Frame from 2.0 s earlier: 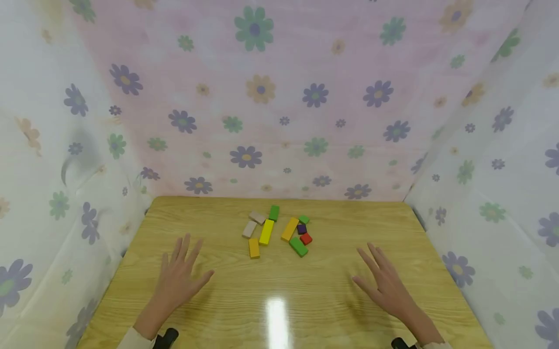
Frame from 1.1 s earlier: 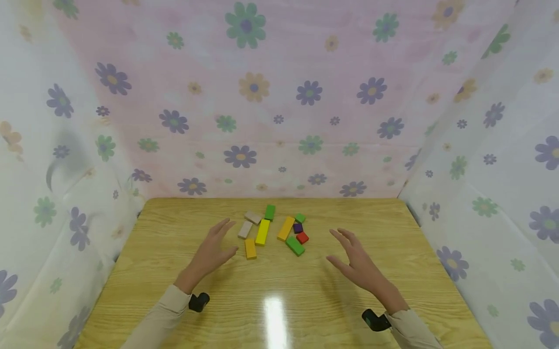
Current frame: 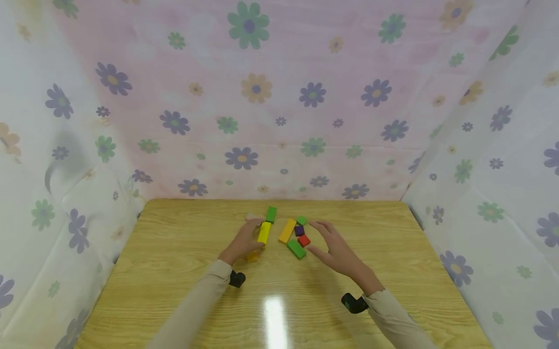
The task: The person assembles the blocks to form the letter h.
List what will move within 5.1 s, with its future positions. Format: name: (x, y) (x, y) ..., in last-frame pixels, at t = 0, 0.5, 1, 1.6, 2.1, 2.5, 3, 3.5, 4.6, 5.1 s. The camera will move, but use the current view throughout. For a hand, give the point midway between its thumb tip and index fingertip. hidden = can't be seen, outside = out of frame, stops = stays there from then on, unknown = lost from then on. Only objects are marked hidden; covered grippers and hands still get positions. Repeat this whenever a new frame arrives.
long yellow block: (264, 233) (267, 233) (278, 232) (275, 237) (272, 242) (264, 248) (246, 271) (235, 292) (231, 307) (230, 306)
left hand: (270, 233) (272, 234) (281, 235) (283, 239) (281, 244) (272, 250) (255, 272) (244, 295) (239, 312) (238, 313)
right hand: (313, 236) (303, 230) (295, 225) (294, 220) (289, 218) (288, 221) (287, 229) stops

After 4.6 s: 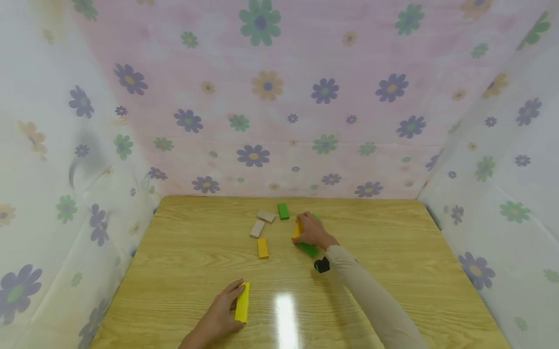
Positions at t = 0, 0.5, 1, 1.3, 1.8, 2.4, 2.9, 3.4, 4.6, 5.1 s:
long yellow block: (243, 302) (242, 302) (239, 301) (238, 298) (237, 295) stops
long orange block: (297, 230) (296, 228) (299, 226) (298, 226) (290, 226) (274, 231) (261, 237) (254, 240) (242, 257) (240, 259)
right hand: (299, 230) (299, 227) (302, 225) (299, 224) (291, 226) (273, 230) (261, 235) (254, 240) (242, 256) (241, 259)

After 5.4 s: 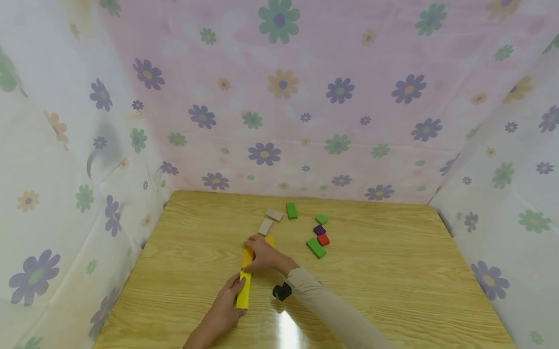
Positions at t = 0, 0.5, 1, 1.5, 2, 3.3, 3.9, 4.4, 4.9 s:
left hand: (251, 297) (253, 295) (251, 290) (255, 275) stops
right hand: (248, 258) (248, 258) (247, 258) (257, 249) (273, 239) (269, 231) (267, 230) stops

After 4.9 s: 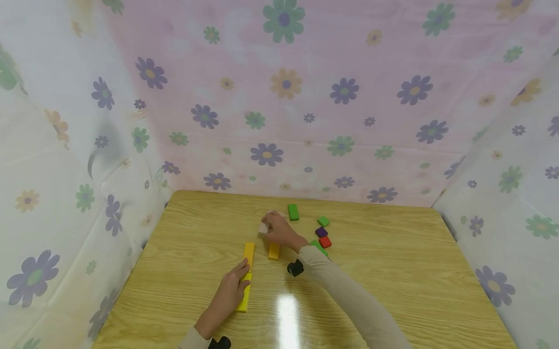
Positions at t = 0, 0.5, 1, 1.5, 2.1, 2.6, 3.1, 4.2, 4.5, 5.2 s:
plain wooden block: (263, 228) (258, 228) (253, 232) stops
plain wooden block: (279, 214) (279, 214) (279, 214) (279, 214) (279, 214) (279, 214) (279, 214) hidden hidden (268, 218)
right hand: (267, 228) (261, 230) (256, 234) (255, 237) (255, 237) (257, 237) (257, 237) (271, 221) stops

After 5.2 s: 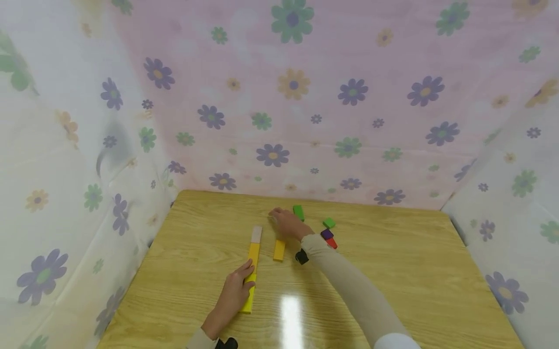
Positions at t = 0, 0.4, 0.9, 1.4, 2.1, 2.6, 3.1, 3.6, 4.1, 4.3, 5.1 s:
plain wooden block: (273, 219) (275, 223) (277, 228) (277, 227) (277, 219) (270, 215) (263, 215) (258, 220) stops
right hand: (277, 221) (278, 225) (279, 228) (280, 227) (279, 219) (273, 215) (266, 214) (260, 219) (261, 221) stops

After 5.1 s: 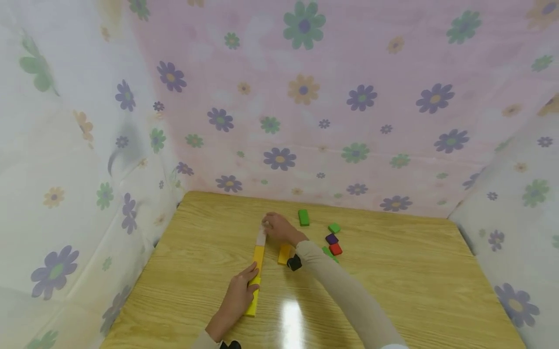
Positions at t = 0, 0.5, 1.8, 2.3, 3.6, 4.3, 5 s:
short orange block: (285, 253) (285, 253) (285, 253) (285, 254) (292, 263) (297, 280) (297, 302)
right hand: (267, 227) (270, 224) (290, 243) (286, 254) (294, 265) (299, 282) (298, 305)

